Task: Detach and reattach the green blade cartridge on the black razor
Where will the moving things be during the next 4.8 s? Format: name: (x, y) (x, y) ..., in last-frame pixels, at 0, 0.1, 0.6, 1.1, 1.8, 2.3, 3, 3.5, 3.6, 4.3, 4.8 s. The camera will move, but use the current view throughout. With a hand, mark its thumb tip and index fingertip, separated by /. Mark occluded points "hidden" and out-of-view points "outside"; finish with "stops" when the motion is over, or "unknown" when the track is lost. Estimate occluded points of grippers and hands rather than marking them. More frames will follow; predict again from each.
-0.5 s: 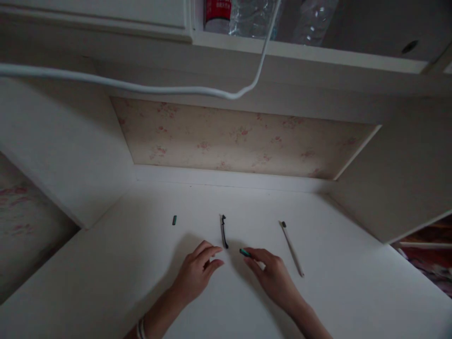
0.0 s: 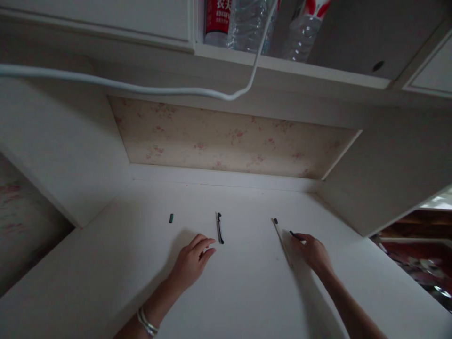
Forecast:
black razor handle: (220, 229) (220, 229) (220, 229) (218, 231) (227, 225) (206, 238) (204, 258) (201, 264) (201, 264) (202, 262) (207, 263)
green blade cartridge: (171, 218) (171, 218) (171, 218) (171, 217) (170, 216) (191, 225) (195, 229) (199, 234) (201, 235) stops
left hand: (214, 249)/(217, 244) (213, 249)/(216, 243) (208, 245)/(212, 241) (178, 227)/(183, 219) (176, 221)/(177, 208) (186, 225)/(191, 218) (188, 230)/(194, 222) (192, 233)/(198, 225) (193, 234)/(198, 226) (195, 235)/(197, 239) (195, 236)/(197, 238)
right hand: (294, 237)/(293, 235) (294, 238)/(293, 237) (283, 233)/(281, 234) (216, 234)/(217, 225) (228, 229)/(229, 221) (209, 245)/(209, 231) (208, 243)/(201, 255) (205, 245)/(195, 257) (205, 246)/(197, 259) (207, 245)/(200, 260) (208, 245)/(206, 261)

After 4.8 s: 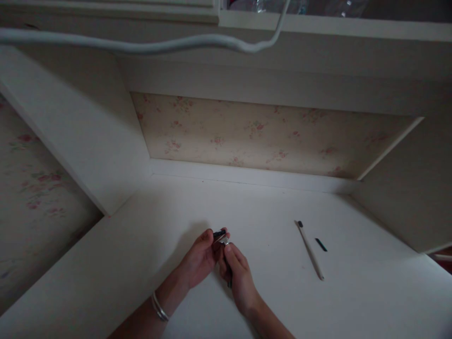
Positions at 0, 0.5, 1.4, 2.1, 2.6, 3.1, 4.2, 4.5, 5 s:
green blade cartridge: (220, 234) (222, 234) (221, 237) (222, 237) (218, 239) (219, 237) (217, 239) (216, 240) (217, 243)
left hand: (212, 233)/(215, 235) (215, 236)/(219, 239) (216, 241)/(218, 239) (217, 245)/(211, 246) (215, 249)/(217, 228) (214, 247)/(217, 227) (212, 245)/(217, 229) (211, 246)/(217, 231) (211, 249)/(219, 233)

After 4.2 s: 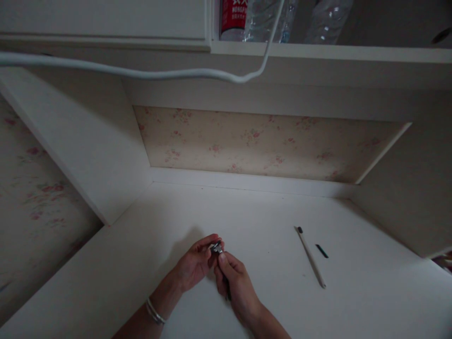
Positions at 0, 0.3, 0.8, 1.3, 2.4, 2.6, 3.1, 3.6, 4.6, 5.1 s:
black razor handle: (225, 277) (224, 279) (226, 281) (226, 271) (235, 253) (241, 240) (245, 243) (229, 252) (276, 241) (305, 242)
green blade cartridge: (215, 247) (214, 248) (215, 251) (220, 243) (235, 228) (238, 224) (244, 225) (223, 236) (267, 225) (297, 229)
left hand: (210, 252)/(216, 237) (209, 254)/(215, 238) (209, 257)/(218, 241) (214, 247)/(220, 235) (209, 234)/(212, 233) (210, 235)/(213, 233) (223, 244)/(224, 240) (221, 245)/(221, 239) (226, 253)/(224, 239) (226, 260)/(228, 247)
right hand: (221, 252)/(218, 270) (220, 253)/(214, 269) (220, 254)/(216, 270) (225, 248)/(216, 259) (232, 242)/(227, 238) (239, 238)/(238, 232) (243, 237)/(242, 235) (225, 249)/(223, 246) (272, 239)/(270, 234) (304, 243)/(300, 236)

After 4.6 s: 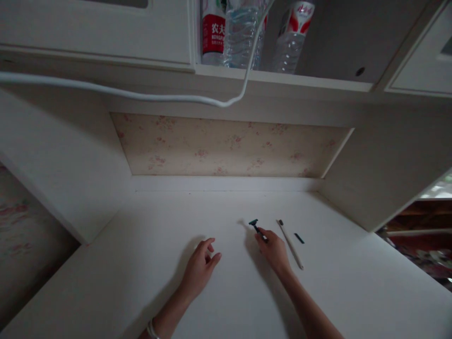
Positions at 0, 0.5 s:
black razor handle: (262, 235) (285, 233)
green blade cartridge: (254, 222) (278, 222)
right hand: (259, 235)/(256, 230) (285, 234)/(281, 229)

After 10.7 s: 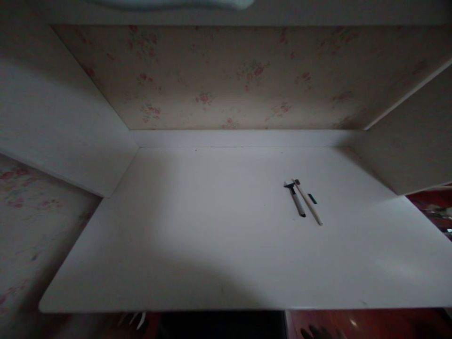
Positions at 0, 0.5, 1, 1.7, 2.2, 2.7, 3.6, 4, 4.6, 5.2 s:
black razor handle: (297, 202) (297, 202) (297, 202) (285, 197) (220, 221) (186, 202) (175, 191) (176, 192) (173, 189) (174, 189)
green blade cartridge: (289, 186) (289, 186) (289, 186) (279, 183) (211, 205) (184, 184) (177, 179) (180, 179) (174, 176) (177, 176)
white toothbrush with dark bristles: (308, 202) (308, 202) (308, 202) (308, 202) (308, 202) (305, 196) (205, 196) (185, 190) stops

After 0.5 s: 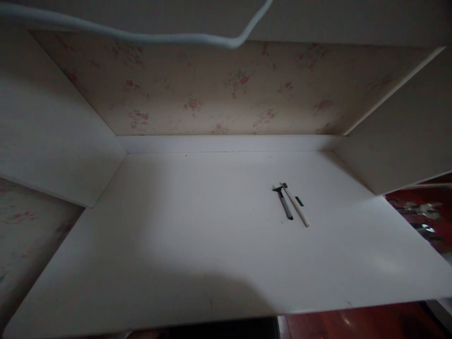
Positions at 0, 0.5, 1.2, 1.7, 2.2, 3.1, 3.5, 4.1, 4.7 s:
black razor handle: (285, 205) (285, 205) (275, 201) (210, 229) (175, 210) (164, 199) (165, 200) (162, 197) (163, 197)
green blade cartridge: (277, 189) (277, 189) (268, 188) (201, 212) (174, 191) (166, 186) (170, 186) (164, 183) (166, 183)
white toothbrush with dark bristles: (296, 204) (296, 204) (296, 204) (296, 204) (291, 200) (193, 204) (174, 198) stops

